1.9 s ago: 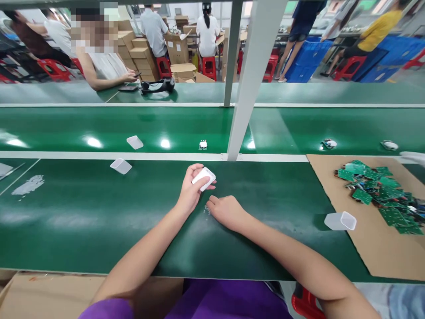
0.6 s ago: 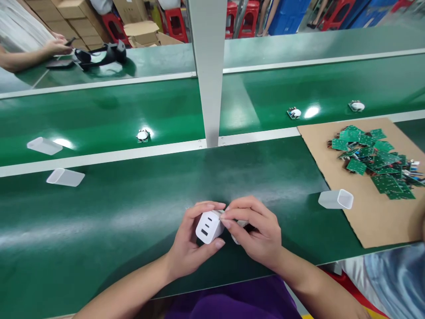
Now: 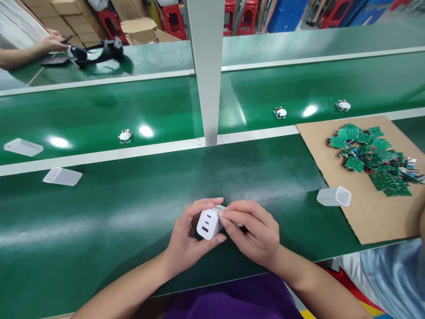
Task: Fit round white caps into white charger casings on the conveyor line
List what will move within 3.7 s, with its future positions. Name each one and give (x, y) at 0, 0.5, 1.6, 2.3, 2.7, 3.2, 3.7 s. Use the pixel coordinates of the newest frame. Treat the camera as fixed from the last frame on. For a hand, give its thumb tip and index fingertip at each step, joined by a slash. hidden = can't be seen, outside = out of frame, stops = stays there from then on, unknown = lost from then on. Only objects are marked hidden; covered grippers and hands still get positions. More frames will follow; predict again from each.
white charger casing: (209, 223) (205, 219) (214, 224) stops
left hand: (225, 236)/(215, 207) (218, 227)/(210, 200) (220, 230)/(217, 214) (221, 227)/(222, 214) (218, 219)/(218, 211) (219, 221)/(216, 212) (219, 224)/(215, 213)
right hand: (226, 215)/(220, 217) (223, 216)/(214, 216) (227, 193)/(227, 202) (226, 195)/(225, 201) (223, 188)/(225, 210) stops

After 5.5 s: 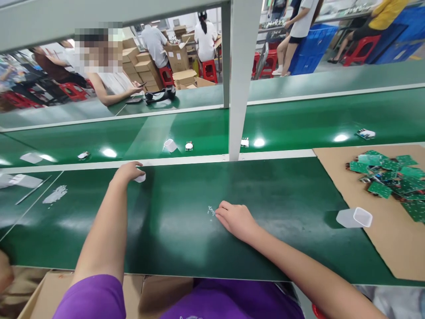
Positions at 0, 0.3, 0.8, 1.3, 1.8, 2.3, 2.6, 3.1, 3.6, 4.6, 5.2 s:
white charger casing: hidden (183, 177) (189, 183) (224, 192) (228, 196) (220, 193) (219, 193) (218, 192) (219, 192) (226, 195) (226, 191)
right hand: (219, 213)/(218, 216) (219, 215)/(215, 219) (218, 214)/(214, 218) (234, 199)/(234, 203) (239, 196)/(238, 200) (232, 204)/(231, 208) (232, 204)/(232, 209) (231, 203)/(231, 208) (230, 200)/(232, 204) (234, 199)/(230, 202) (237, 200)/(233, 201)

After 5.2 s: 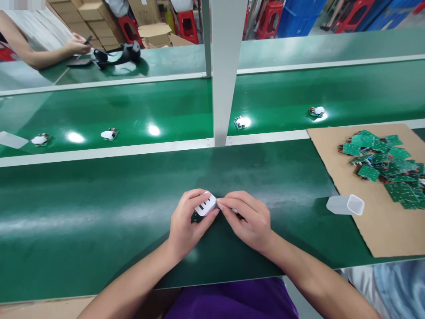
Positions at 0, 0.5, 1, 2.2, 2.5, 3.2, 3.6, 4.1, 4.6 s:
white charger casing: (206, 205) (205, 212) (202, 209) (216, 223) (218, 224) (218, 225) (218, 225) (196, 188) (164, 129)
round white cap with dark center: hidden hidden (229, 228) (234, 212) (235, 210) (234, 211) (233, 211) (233, 200) (223, 194)
left hand: (214, 208)/(210, 196) (211, 208)/(214, 194) (209, 210)/(204, 191) (222, 223)/(223, 211) (224, 225)/(225, 222) (224, 223)/(217, 205) (224, 222)/(218, 210) (204, 187)/(199, 180) (174, 131)/(164, 125)
right hand: (224, 202)/(218, 205) (217, 207)/(211, 207) (215, 209)/(206, 203) (227, 191)/(223, 197) (227, 195)/(223, 198) (224, 188)/(223, 194) (225, 189)/(223, 195) (228, 176)/(226, 182) (211, 190)/(208, 193)

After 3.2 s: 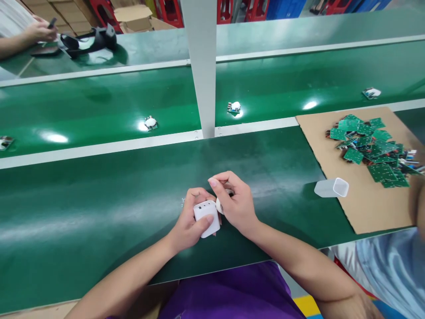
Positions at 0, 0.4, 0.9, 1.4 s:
white charger casing: (207, 218) (207, 217) (185, 182) (148, 123)
round white cap with dark center: (222, 202) (222, 202) (222, 191) (213, 187)
left hand: (213, 215)/(206, 198) (213, 214)/(207, 203) (193, 181)/(187, 174) (159, 124)/(148, 118)
right hand: (211, 180)/(211, 186) (213, 181)/(211, 187) (216, 168)/(215, 174) (201, 183)/(198, 187)

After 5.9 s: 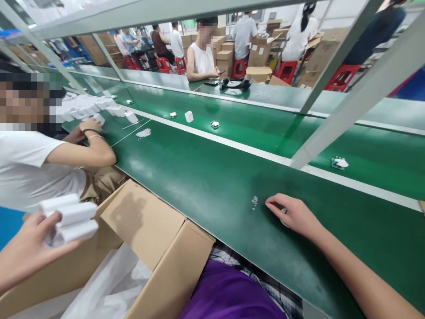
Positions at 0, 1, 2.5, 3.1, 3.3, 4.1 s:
round white cap with dark center: (285, 215) (292, 219) hidden (318, 221) (326, 219) hidden
white charger casing: hidden hidden (281, 202) (282, 198) (289, 197) (290, 198)
right hand: (270, 203)/(268, 208) (277, 203)/(275, 207) (302, 203)/(297, 201) (302, 202)/(299, 202) (308, 202)/(305, 201) (309, 204)/(307, 201)

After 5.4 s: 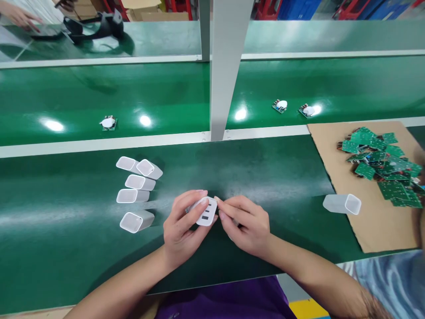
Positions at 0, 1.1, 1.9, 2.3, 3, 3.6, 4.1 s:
round white cap with dark center: hidden (245, 206) (232, 209) (231, 213) (232, 226) (226, 187) (221, 200)
white charger casing: (206, 211) (207, 205) (206, 214) (207, 215) (205, 227) (142, 154) (132, 119)
left hand: (212, 212)/(212, 201) (209, 204)/(206, 184) (211, 215)/(210, 201) (214, 220)/(213, 203) (214, 224)/(213, 213) (159, 159)/(147, 146) (147, 120)/(123, 108)
right hand: (224, 209)/(211, 201) (233, 177)/(226, 182) (224, 207)/(220, 199) (226, 210)/(220, 203) (224, 223)/(219, 215) (221, 180)/(217, 180) (207, 197)/(209, 199)

